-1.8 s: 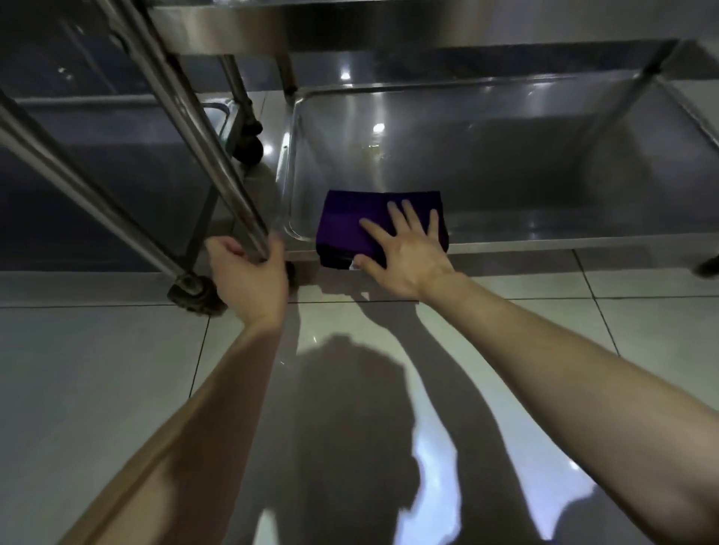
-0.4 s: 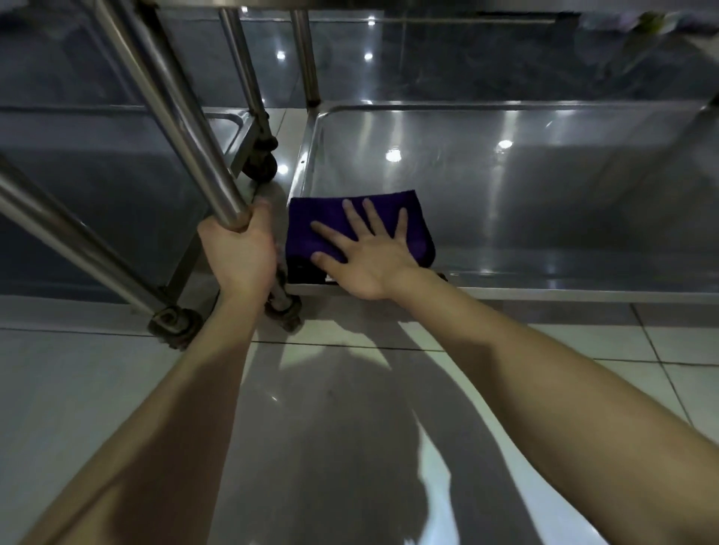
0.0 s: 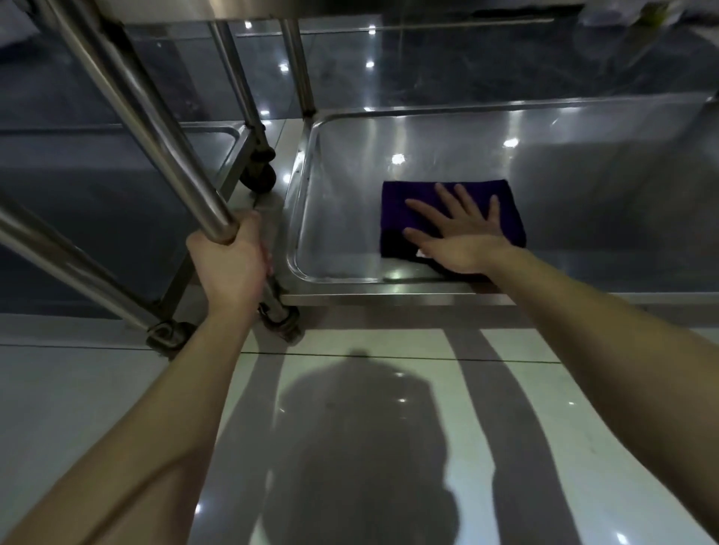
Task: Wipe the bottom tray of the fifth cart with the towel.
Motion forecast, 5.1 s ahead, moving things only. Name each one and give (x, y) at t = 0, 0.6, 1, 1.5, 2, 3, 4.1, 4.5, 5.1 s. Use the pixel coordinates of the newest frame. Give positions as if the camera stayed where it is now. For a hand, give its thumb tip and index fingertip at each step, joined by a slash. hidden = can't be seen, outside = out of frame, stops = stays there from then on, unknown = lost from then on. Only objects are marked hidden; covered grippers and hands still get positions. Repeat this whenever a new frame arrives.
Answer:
purple towel: (449, 222) (343, 187) (434, 257) (503, 254) (471, 215) (508, 245) (613, 244) (557, 188) (638, 161)
left hand: (253, 214)/(258, 211) (252, 222)/(248, 241) (256, 225)/(260, 243) (421, 263)/(404, 250) (396, 237)/(387, 222) (397, 232)/(392, 213) (515, 215)/(499, 207) (502, 223)/(481, 209) (520, 232)/(497, 210)
right hand: (408, 233)/(413, 200) (299, 199)/(307, 174) (392, 273)/(389, 240) (457, 269)/(453, 232) (438, 230)/(426, 199) (481, 266)/(465, 232) (577, 264)/(552, 221) (522, 197)/(506, 166) (574, 160)/(600, 132)

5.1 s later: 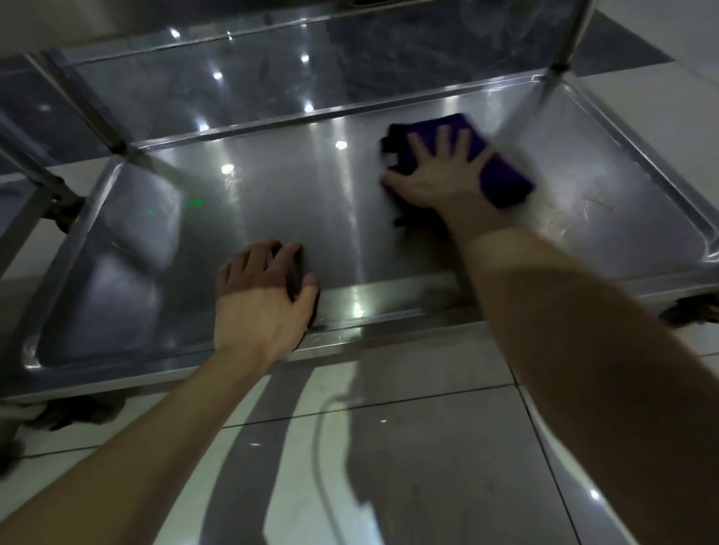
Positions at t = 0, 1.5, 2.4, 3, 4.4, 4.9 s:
purple towel: (454, 164) (550, 235) (420, 195) (463, 169) (617, 254) (351, 303)
left hand: (307, 276)/(293, 249) (413, 275)/(369, 204) (407, 275)/(375, 213) (412, 277)/(375, 216) (277, 295)/(258, 276) (237, 306)/(232, 275)
right hand: (385, 174)/(416, 136) (499, 242)/(499, 204) (386, 215)/(369, 187) (420, 186)/(418, 155) (569, 248)/(564, 219) (302, 339)/(298, 293)

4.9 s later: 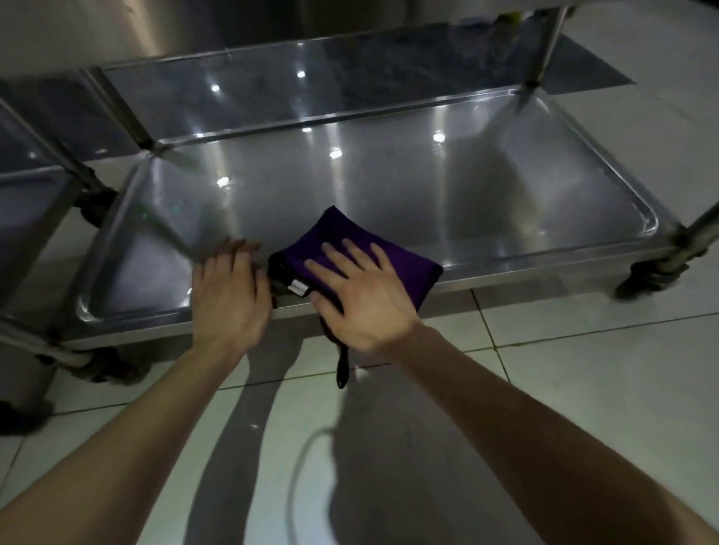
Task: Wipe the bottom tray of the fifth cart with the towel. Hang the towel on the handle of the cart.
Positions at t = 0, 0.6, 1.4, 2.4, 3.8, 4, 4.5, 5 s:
purple towel: (354, 267) (337, 167) (271, 233) (148, 287) outside outside outside hidden
left hand: (257, 270)/(252, 246) (225, 270)/(198, 243) (29, 306)/outside (33, 305)/(4, 297) outside outside outside unknown
right hand: (314, 294)/(309, 260) (300, 174)/(304, 152) (241, 256)/(227, 233) (118, 339)/(87, 301) outside outside outside unknown

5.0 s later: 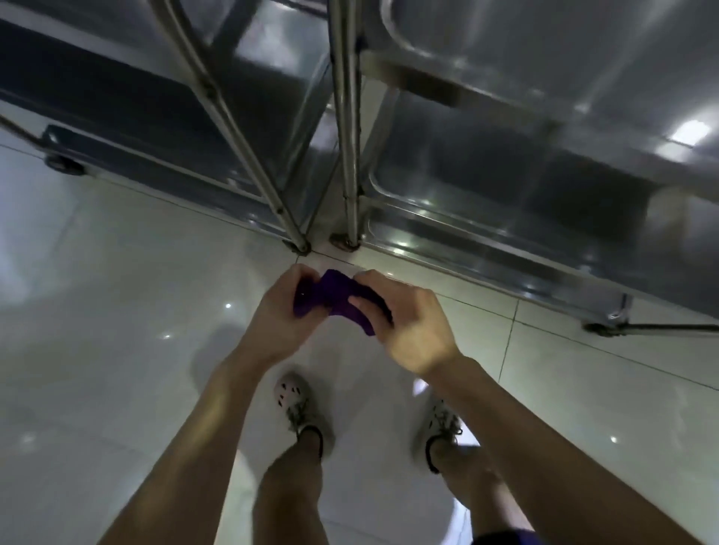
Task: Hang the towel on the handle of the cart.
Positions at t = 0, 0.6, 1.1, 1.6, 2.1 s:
purple towel: (339, 298) (41, 71) outside outside outside
left hand: (328, 309)/(325, 289) outside outside outside outside
right hand: (362, 295)/(354, 286) outside outside outside outside

